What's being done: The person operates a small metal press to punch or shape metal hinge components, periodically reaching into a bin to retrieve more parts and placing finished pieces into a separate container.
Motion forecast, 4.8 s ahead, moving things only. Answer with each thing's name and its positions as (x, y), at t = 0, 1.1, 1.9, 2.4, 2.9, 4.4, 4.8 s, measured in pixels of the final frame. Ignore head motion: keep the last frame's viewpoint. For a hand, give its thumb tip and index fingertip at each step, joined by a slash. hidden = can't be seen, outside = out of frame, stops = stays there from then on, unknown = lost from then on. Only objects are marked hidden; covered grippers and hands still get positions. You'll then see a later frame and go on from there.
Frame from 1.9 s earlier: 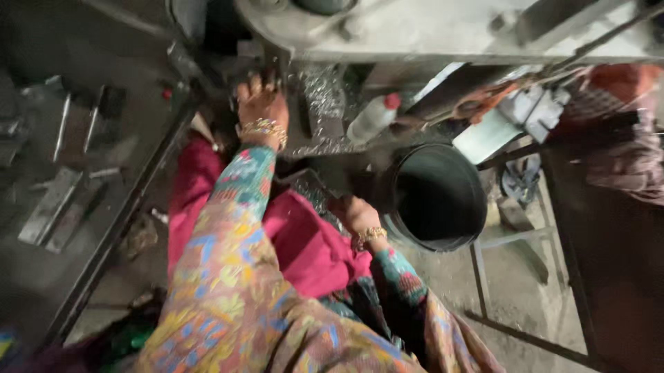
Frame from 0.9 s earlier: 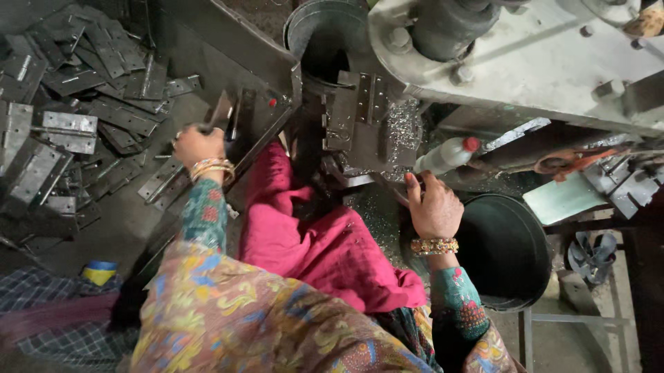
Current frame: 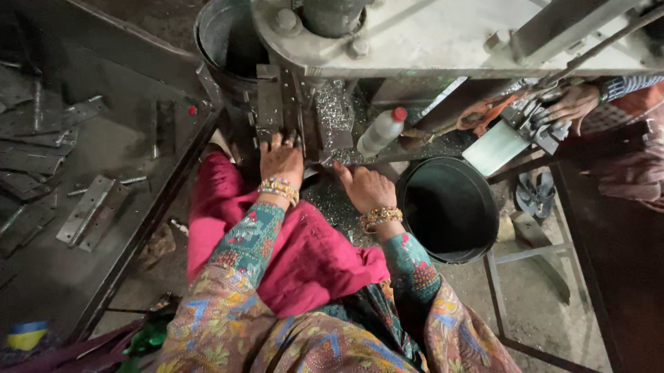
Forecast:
bent metal press lever: (330, 169) (337, 179) (332, 193) (331, 188) (327, 185) (344, 180) (343, 177)
dark steel hinge: (290, 124) (289, 130) (289, 124) (286, 106) (280, 100) (310, 142) (293, 126)
left hand: (297, 152)/(297, 146) (302, 161)/(293, 141) (294, 142)/(292, 142) (289, 122)/(287, 123) (286, 111)/(284, 103) (301, 165)/(304, 148) (302, 134)/(297, 126)
right hand: (340, 170)/(359, 185) (344, 184)/(362, 202) (337, 194)/(353, 210) (338, 198)/(345, 196) (334, 191)/(353, 209) (355, 148)/(362, 156) (355, 157)/(362, 166)

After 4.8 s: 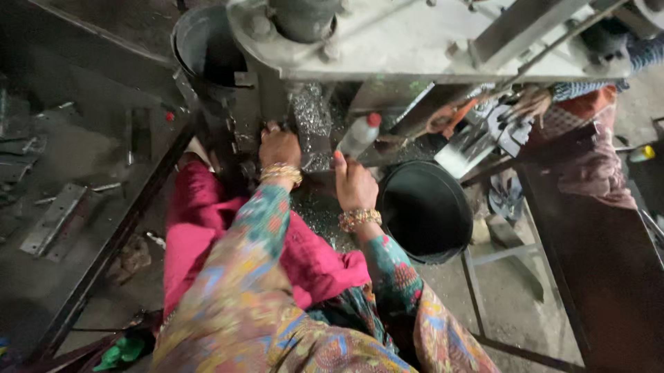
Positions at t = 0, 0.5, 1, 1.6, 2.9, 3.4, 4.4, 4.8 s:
bent metal press lever: (328, 177) (324, 186) (319, 191) (316, 197) (310, 187) (317, 180) (319, 182) (320, 199)
dark steel hinge: (277, 126) (276, 113) (275, 116) (272, 105) (265, 102) (265, 102) (274, 91) hidden
dark steel hinge: (135, 136) (135, 136) (135, 136) (135, 136) (117, 136) (134, 158) (274, 134) (271, 127)
left hand: (287, 135)/(281, 127) (286, 136)/(283, 133) (287, 138)/(280, 138) (283, 128)/(279, 127) (144, 150)/(124, 143) (145, 171)/(138, 155) (285, 148)/(281, 126) (278, 152)/(278, 139)
right hand: (338, 157)/(346, 166) (333, 185)/(348, 201) (329, 190)/(343, 209) (321, 204)/(339, 216) (325, 164)/(334, 162) (320, 156)/(336, 165) (326, 184)/(346, 200) (323, 212)/(340, 226)

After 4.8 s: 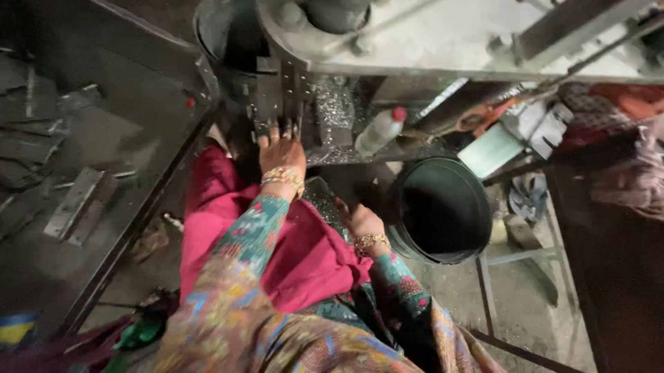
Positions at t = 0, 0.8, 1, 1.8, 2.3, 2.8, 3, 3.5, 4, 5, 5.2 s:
bent metal press lever: (332, 196) (326, 169) (335, 197) (329, 180) (330, 179) (342, 182) (335, 177) (331, 192) (333, 197) (327, 193) (325, 179)
dark steel hinge: (290, 121) (292, 111) (291, 115) (283, 92) (297, 133) (294, 126) (288, 132) (293, 120) (289, 123) (288, 103) (287, 97)
left hand: (293, 146)/(294, 132) (296, 137)/(291, 135) (300, 137)/(297, 128) (288, 103)/(283, 95) (304, 162)/(292, 132) (309, 131)/(305, 128) (291, 162)/(290, 155) (298, 144)/(298, 135) (296, 142)/(294, 140) (297, 115)/(293, 113) (292, 110)/(288, 112)
right hand: (335, 209)/(350, 223) (336, 178)/(357, 195) (336, 196)/(350, 214) (339, 191)/(352, 208) (340, 158)/(355, 166) (358, 150)/(362, 156) (349, 151)/(360, 169) (341, 197)/(355, 210) (343, 200)/(352, 205) (335, 196)/(353, 208) (334, 185)/(357, 201)

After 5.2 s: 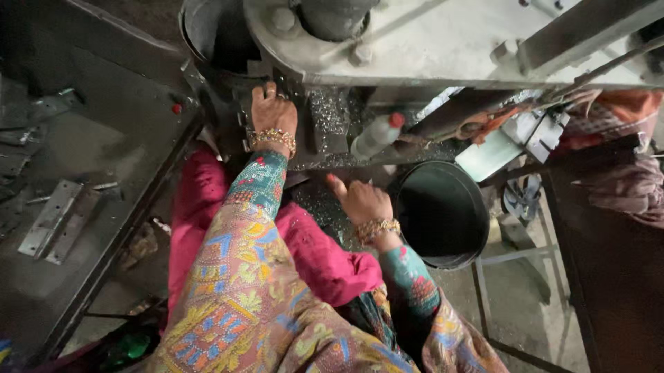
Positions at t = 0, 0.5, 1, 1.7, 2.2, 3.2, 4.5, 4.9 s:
bent metal press lever: (322, 179) (326, 180) (336, 210) (342, 201) (324, 174) (327, 201) (338, 196) (349, 181)
light grey steel hinge: (58, 221) (58, 221) (58, 221) (227, 154) (290, 131) (285, 120) (303, 161) (294, 125)
left hand: (286, 107)/(282, 110) (282, 117)/(277, 110) (210, 164)/(198, 150) (222, 162)/(210, 151) (299, 144)/(296, 144) (294, 135)/(290, 131) (286, 189)/(288, 162) (298, 131)/(292, 126)
right hand: (332, 186)/(355, 202) (334, 188)/(353, 206) (343, 206)/(357, 205) (349, 189)/(364, 199) (332, 179)/(354, 193) (339, 203)/(345, 208) (347, 172)/(355, 184) (363, 163)/(362, 167)

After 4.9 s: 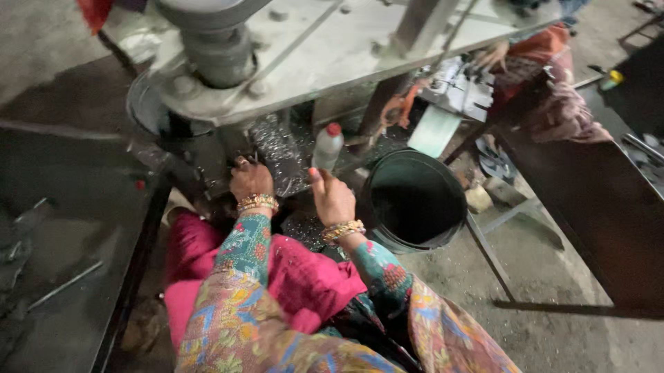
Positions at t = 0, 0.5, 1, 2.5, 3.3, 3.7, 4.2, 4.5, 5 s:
bent metal press lever: (307, 194) (302, 200) (293, 197) (309, 222) (301, 214) (301, 211) (286, 206) (287, 202) (305, 220)
light grey steel hinge: (245, 161) (242, 161) (243, 154) (233, 137) hidden hidden hidden hidden hidden
long dark steel hinge: (65, 286) (65, 286) (65, 286) (65, 286) (65, 286) (88, 285) (165, 221) (248, 179) (240, 164)
left hand: (255, 165)/(249, 163) (252, 183)/(250, 179) (253, 168)/(249, 169) (243, 148)/(239, 144) (156, 226)/(156, 230) (82, 301)/(67, 292) (164, 236)/(152, 218) (263, 186)/(257, 179) (252, 183)/(251, 178)
right hand: (312, 174)/(316, 178) (310, 205)/(321, 207) (305, 198)/(329, 211) (313, 223)/(335, 231) (302, 193)/(322, 197) (300, 191)/(320, 196) (286, 189)/(312, 198) (288, 190)/(313, 199) (312, 228)/(334, 238)

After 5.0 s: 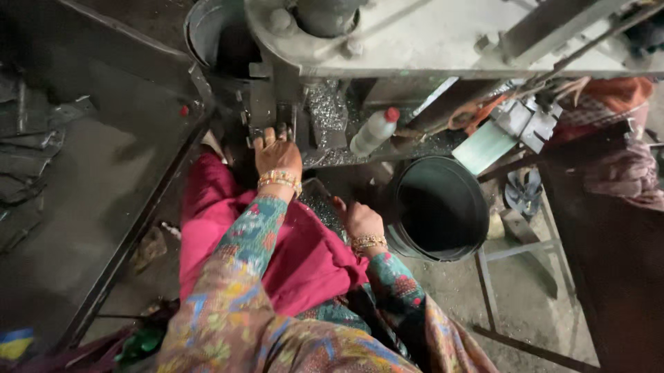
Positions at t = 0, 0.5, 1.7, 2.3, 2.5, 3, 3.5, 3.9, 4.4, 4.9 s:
bent metal press lever: (329, 196) (329, 194) (327, 197) (336, 192) (337, 189) (338, 174) (331, 199) (325, 182) (323, 178) (330, 195)
long dark steel hinge: (285, 122) (286, 111) (274, 94) (287, 148) (305, 127) (287, 143) (290, 130) (287, 120) stops
left hand: (289, 145)/(289, 140) (292, 134)/(290, 132) (281, 116)/(280, 103) (280, 173)/(289, 161) (310, 133)/(309, 124) (298, 169)/(293, 166) (290, 160)/(286, 151) (294, 144)/(290, 147) (294, 150)/(289, 155) (297, 145)/(292, 146)
right hand: (335, 206)/(352, 221) (334, 199)/(353, 213) (336, 206)/(334, 202) (349, 171)/(352, 175) (350, 168)/(351, 173) (346, 163)/(354, 179) (339, 203)/(353, 221) (333, 183)/(350, 203) (331, 180)/(350, 198) (335, 200)/(346, 214)

